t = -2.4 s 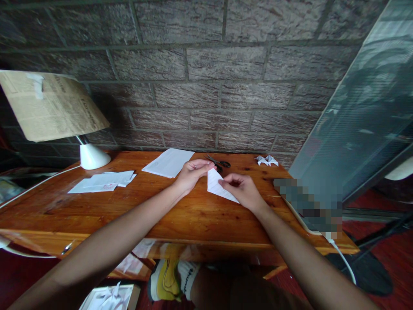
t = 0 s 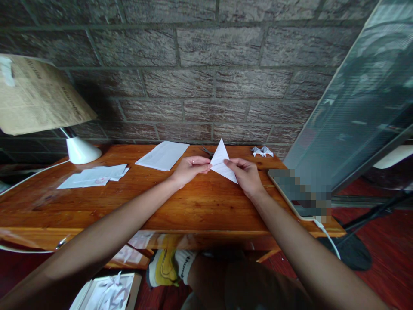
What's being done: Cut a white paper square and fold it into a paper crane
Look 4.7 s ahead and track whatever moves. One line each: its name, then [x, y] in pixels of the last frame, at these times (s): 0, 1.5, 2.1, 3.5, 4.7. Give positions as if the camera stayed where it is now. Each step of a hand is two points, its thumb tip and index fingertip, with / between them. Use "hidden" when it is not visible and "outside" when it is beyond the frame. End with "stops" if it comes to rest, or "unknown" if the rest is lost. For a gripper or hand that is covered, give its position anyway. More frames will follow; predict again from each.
folded white paper triangle: [222, 163] [221, 161] [221, 164] [213, 172] [228, 188]
left hand: [213, 166]/[211, 162] [213, 166]/[213, 162] [213, 167]/[213, 164] [210, 158]/[213, 163] [227, 180]/[222, 187]
right hand: [224, 161]/[224, 163] [225, 160]/[223, 162] [222, 163]/[220, 162] [215, 174]/[213, 175] [236, 193]/[234, 187]

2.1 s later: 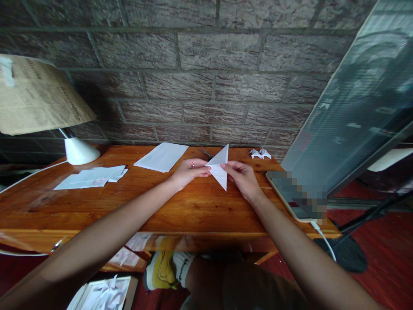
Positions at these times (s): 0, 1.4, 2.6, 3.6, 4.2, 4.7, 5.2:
folded white paper triangle: [220, 166] [212, 173] [227, 190] [235, 188] stops
left hand: [212, 168]/[212, 165] [209, 160]/[212, 165] [226, 182]/[220, 189] [227, 183]/[226, 184] [227, 186]/[223, 184] [225, 188]/[227, 179] [225, 187]/[224, 179]
right hand: [221, 165]/[219, 164] [213, 176]/[212, 177] [234, 195]/[232, 188] [238, 194]/[235, 189] [245, 191]/[240, 187] [243, 192]/[239, 186] [241, 193]/[239, 192]

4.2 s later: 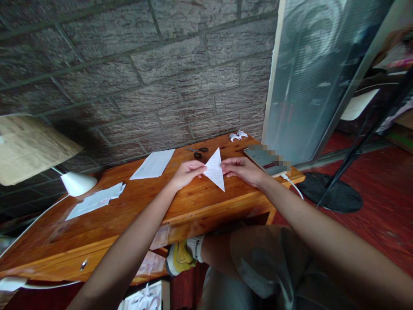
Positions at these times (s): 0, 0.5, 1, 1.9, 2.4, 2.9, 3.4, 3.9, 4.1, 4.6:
folded white paper triangle: [215, 169] [216, 168] [217, 167] [216, 167] [215, 171] [213, 182] [215, 177] [217, 177] [218, 172] [213, 162]
left hand: [208, 169]/[207, 169] [207, 170]/[208, 164] [207, 170]/[207, 165] [207, 170]/[204, 169] [211, 174]/[209, 175] [208, 167]/[207, 164] [210, 170]/[210, 166] [211, 175]/[213, 163] [209, 173]/[209, 153] [211, 165]/[211, 166]
right hand: [222, 167]/[219, 166] [221, 168]/[219, 165] [219, 170]/[219, 170] [218, 167]/[218, 169] [217, 169]/[217, 172] [214, 179]/[213, 180] [212, 172]/[214, 169] [214, 170]/[218, 166] [218, 169]/[220, 164] [219, 168]/[218, 168]

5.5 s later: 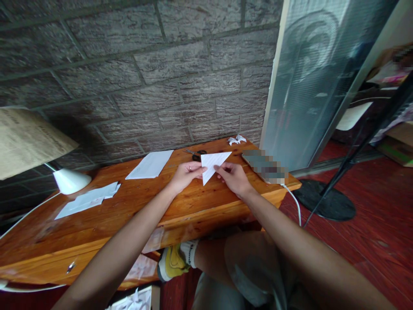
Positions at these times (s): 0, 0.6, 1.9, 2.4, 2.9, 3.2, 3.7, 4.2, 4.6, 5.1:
folded white paper triangle: [212, 164] [230, 149] [211, 168] [211, 169] [213, 168] [208, 164] [207, 168] [206, 167] [213, 175] [212, 168]
left hand: [208, 170]/[209, 167] [210, 177]/[209, 173] [203, 165]/[200, 164] [203, 166]/[198, 164] [204, 166]/[207, 160] [203, 166]/[203, 159] [210, 174]/[210, 170] [209, 171]/[209, 171] [212, 178]/[212, 177] [205, 165]/[203, 159]
right hand: [214, 165]/[216, 172] [229, 151]/[232, 162] [208, 171]/[214, 180] [209, 171]/[212, 175] [216, 165]/[214, 164] [220, 160]/[217, 157] [220, 170]/[216, 166] [218, 172]/[215, 168] [216, 169]/[214, 173] [215, 170]/[217, 175]

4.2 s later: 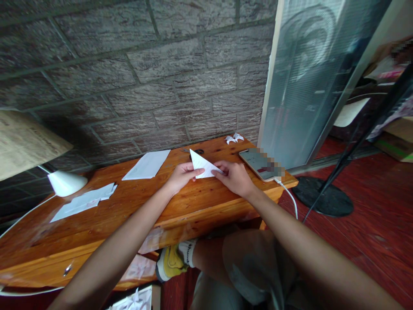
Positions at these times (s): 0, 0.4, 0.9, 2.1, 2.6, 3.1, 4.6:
folded white paper triangle: [203, 166] [209, 174] [208, 167] [206, 174] [211, 177] [210, 177] [214, 173]
left hand: [205, 171]/[205, 170] [208, 177]/[209, 177] [201, 165]/[199, 158] [204, 166]/[202, 166] [207, 173]/[204, 173] [206, 170]/[201, 169] [207, 171]/[206, 165]
right hand: [214, 171]/[212, 167] [212, 168]/[211, 172] [211, 169]/[213, 174] [216, 169]/[215, 158] [210, 168]/[210, 166] [205, 177]/[206, 171] [218, 163]/[220, 145]

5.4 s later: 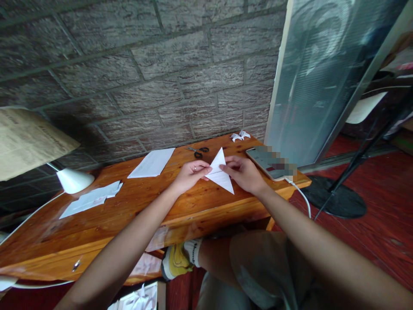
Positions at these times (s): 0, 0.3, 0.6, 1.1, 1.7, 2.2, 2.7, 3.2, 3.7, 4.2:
folded white paper triangle: [219, 172] [218, 173] [216, 170] [213, 170] [214, 168] [213, 169] [214, 181] [214, 163] [219, 167] [226, 164]
left hand: [213, 169]/[211, 168] [213, 167]/[211, 168] [212, 167]/[209, 167] [214, 170]/[215, 168] [212, 168]/[213, 167] [213, 171]/[215, 170] [214, 170]/[216, 163] [222, 150]/[220, 145] [221, 150]/[223, 148] [227, 163]/[227, 150]
right hand: [219, 166]/[220, 162] [218, 167]/[221, 159] [218, 167]/[223, 167] [219, 170]/[218, 172] [214, 175]/[214, 175] [214, 173]/[212, 173] [217, 169]/[218, 166] [223, 158]/[224, 156] [226, 160]/[226, 161] [230, 160]/[234, 161]

